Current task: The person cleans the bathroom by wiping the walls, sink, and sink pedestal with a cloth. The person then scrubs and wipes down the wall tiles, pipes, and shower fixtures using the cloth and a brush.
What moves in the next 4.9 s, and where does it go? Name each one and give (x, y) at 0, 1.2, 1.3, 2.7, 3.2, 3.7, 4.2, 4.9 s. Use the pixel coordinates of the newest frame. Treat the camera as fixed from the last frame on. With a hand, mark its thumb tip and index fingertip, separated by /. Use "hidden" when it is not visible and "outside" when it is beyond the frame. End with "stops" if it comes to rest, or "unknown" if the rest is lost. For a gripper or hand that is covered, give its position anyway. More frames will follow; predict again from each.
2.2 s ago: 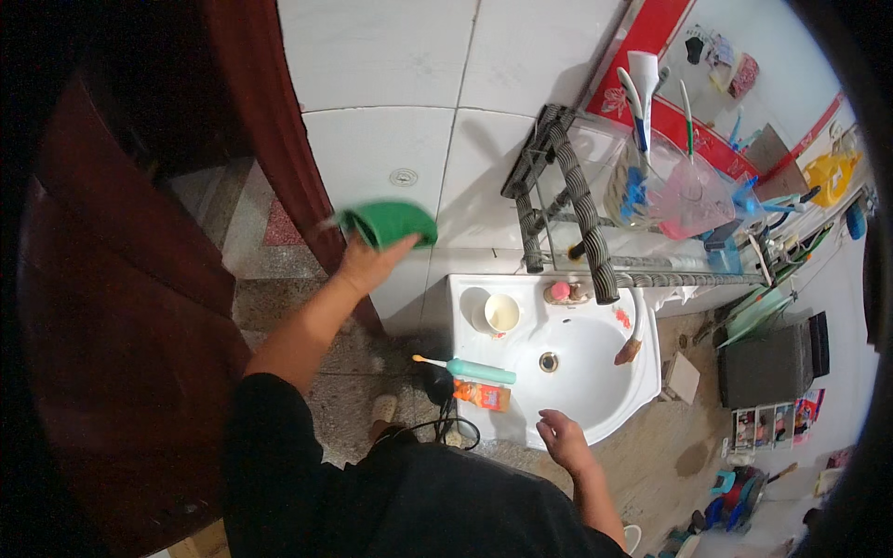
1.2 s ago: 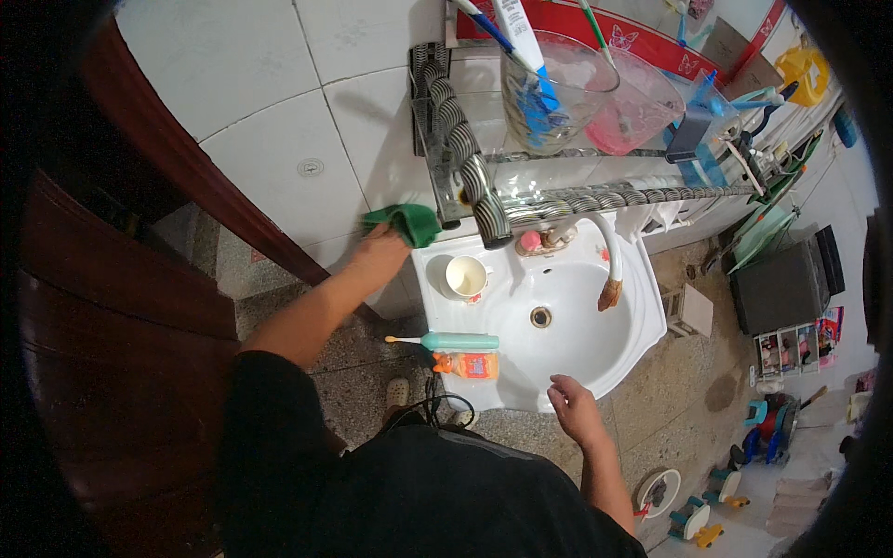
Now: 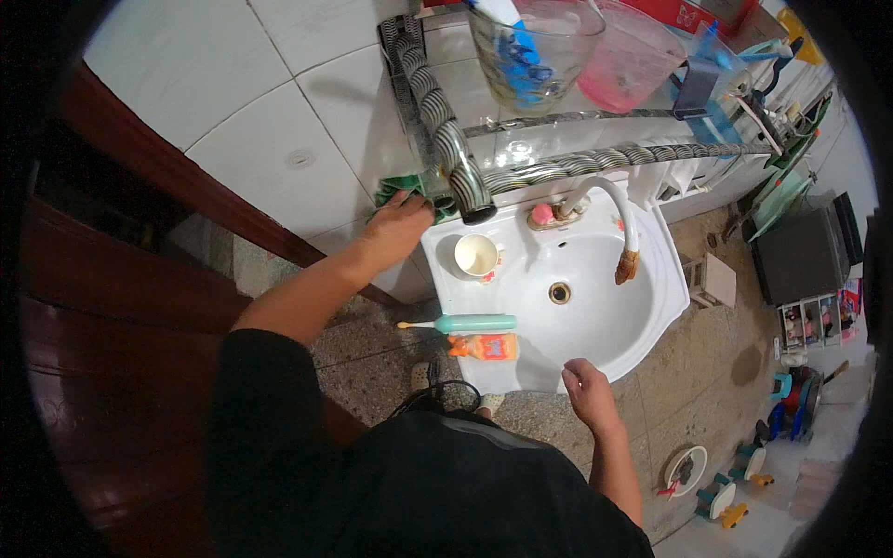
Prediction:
green cloth: (407, 194) (481, 145) (464, 155) (383, 237) (429, 238) (477, 240) (468, 236) (494, 242)
white mug with dinosaur print: (476, 255) (476, 255) (476, 255) (476, 256) (534, 289) (544, 322) (558, 335) (554, 332)
left hand: (411, 232)/(422, 217) (435, 184)/(458, 178) (407, 178)/(423, 169) (359, 240)/(368, 225) (487, 196)/(501, 192) (434, 218)/(449, 213) (435, 221)/(446, 217) (459, 213)/(470, 208)
right hand: (567, 373)/(570, 368) (564, 374)/(566, 369) (572, 376)/(574, 371) (485, 247)/(499, 237) (553, 293)/(557, 303) (563, 325)/(560, 338) (576, 340)/(567, 345) (577, 337)/(568, 339)

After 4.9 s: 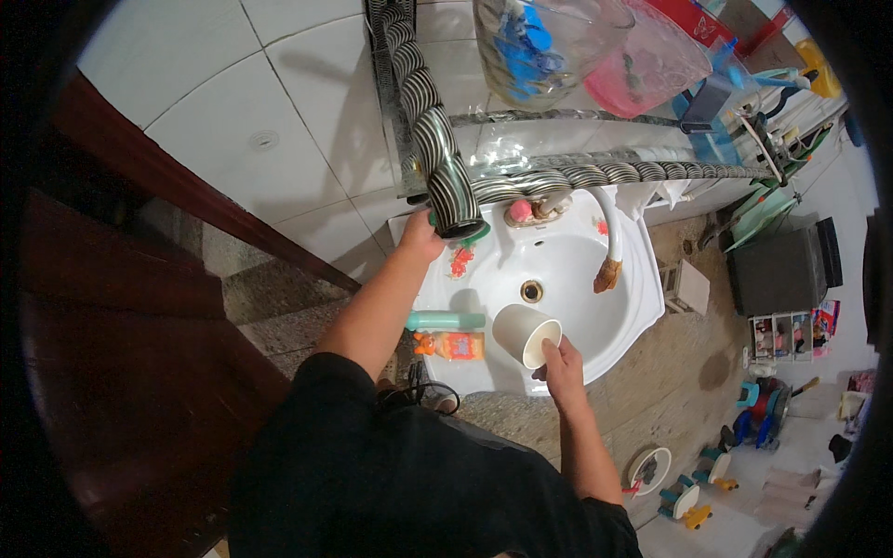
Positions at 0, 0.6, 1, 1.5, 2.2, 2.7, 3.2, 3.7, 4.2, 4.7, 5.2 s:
green cloth: (469, 236) (457, 247) (481, 225) (480, 226) (379, 229) (357, 231) (311, 254) (356, 264) (379, 247) (357, 243) (352, 250)
white mug with dinosaur print: (527, 336) (532, 333) (542, 340) (544, 338) (529, 319) (486, 300) (481, 278) (463, 267) (460, 258) stops
left hand: (435, 203)/(447, 199) (434, 208)/(440, 204) (444, 197)/(451, 194) (451, 199)/(459, 195) (367, 206)/(377, 202) (341, 210)/(352, 208) (290, 241)/(299, 237) (335, 261)/(343, 252) (353, 246)/(360, 232) (332, 246)/(341, 233) (330, 248)/(338, 239)
right hand: (550, 342)/(539, 342) (551, 339)/(540, 338) (558, 346)/(548, 345) (563, 345)/(550, 346) (547, 327)/(537, 331) (507, 306)/(503, 314) (504, 286)/(500, 299) (490, 276)/(491, 295) (488, 268)/(487, 288) (496, 273)/(490, 289) (509, 313)/(513, 310)

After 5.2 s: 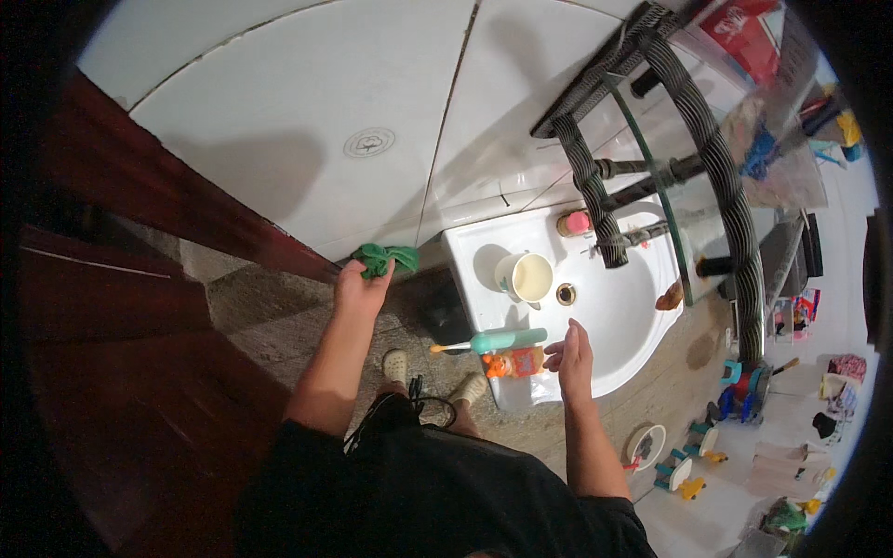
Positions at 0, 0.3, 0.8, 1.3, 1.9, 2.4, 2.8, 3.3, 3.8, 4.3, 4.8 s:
green cloth: (384, 259) (344, 265) (324, 215) (395, 256) (435, 253) (434, 256) (468, 234) (361, 233) (351, 244) (366, 254) (382, 241)
left hand: (358, 259)/(365, 247) (319, 270)/(326, 254) (369, 234)/(358, 216) (397, 268)/(409, 256) (436, 266)/(449, 256) (438, 267)/(445, 257) (463, 254)/(475, 239) (386, 258)/(392, 248) (375, 265)/(374, 250) (380, 268)/(387, 253) (390, 263)/(402, 245)
right hand: (572, 328)/(566, 321) (563, 352)/(564, 339) (577, 370)/(587, 352) (591, 376)/(598, 355) (600, 372)/(604, 352) (596, 370)/(602, 352) (595, 369)/(606, 355) (601, 367)/(616, 354) stops

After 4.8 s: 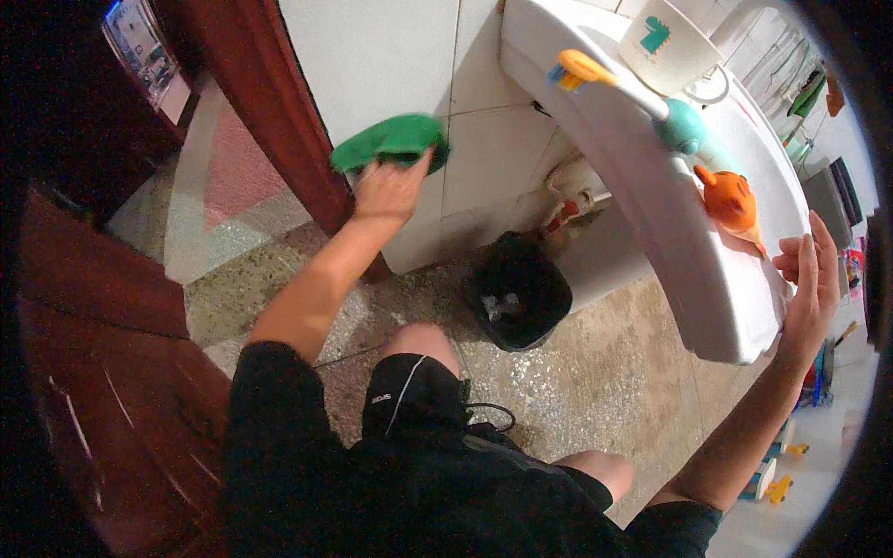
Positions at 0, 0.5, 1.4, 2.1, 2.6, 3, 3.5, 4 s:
green cloth: (392, 142) (390, 255) (394, 245) (390, 221) (527, 167) (480, 216) (462, 244) (396, 271)
left hand: (406, 181)/(425, 149) (394, 272)/(402, 262) (391, 266)/(400, 254) (393, 247)/(407, 227) (505, 202)/(516, 188) (469, 240)/(476, 233) (452, 266)/(457, 258) (402, 291)/(407, 280)
right hand: (809, 240)/(810, 216) (806, 242)/(809, 222) (814, 247)/(815, 226) (804, 265)/(812, 235) (811, 259)/(815, 237) (809, 260)/(811, 235) (802, 269)/(816, 244) (802, 262)/(815, 239)

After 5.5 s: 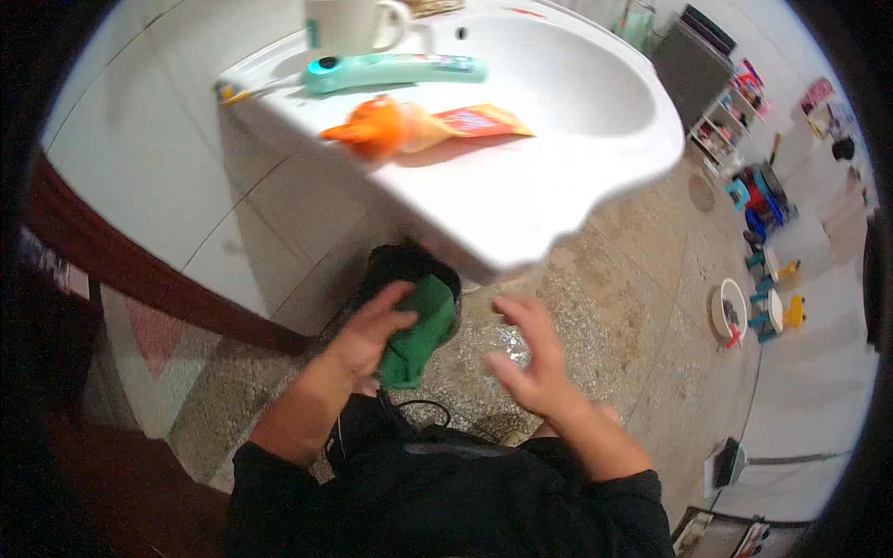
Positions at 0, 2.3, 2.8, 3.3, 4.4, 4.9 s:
green cloth: (416, 329) (478, 259) (460, 253) (463, 282) (453, 280) (462, 258)
right hand: (499, 351)/(508, 300) (487, 243)/(481, 241) (468, 248)/(475, 254) (484, 275)/(468, 268) (463, 275)/(452, 262) (482, 244)/(469, 228)

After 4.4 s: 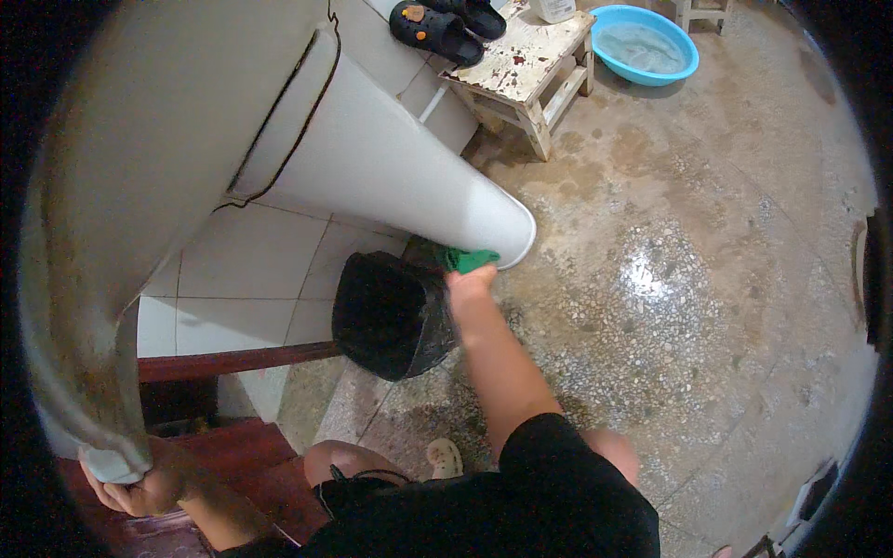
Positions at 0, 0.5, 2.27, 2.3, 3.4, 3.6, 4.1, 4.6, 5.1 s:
green cloth: (469, 259) (448, 243) hidden hidden hidden hidden (181, 424) (140, 423) (168, 383)
left hand: (105, 438)/(97, 482) (122, 440)/(103, 480) (132, 463)/(111, 447) (131, 463)/(111, 446) (138, 466)/(121, 453) (138, 465)/(120, 454) (151, 518)/(106, 480) (217, 542)/(160, 499) (212, 452)/(175, 420)
right hand: (480, 251)/(466, 235) (474, 216)/(453, 197) unknown

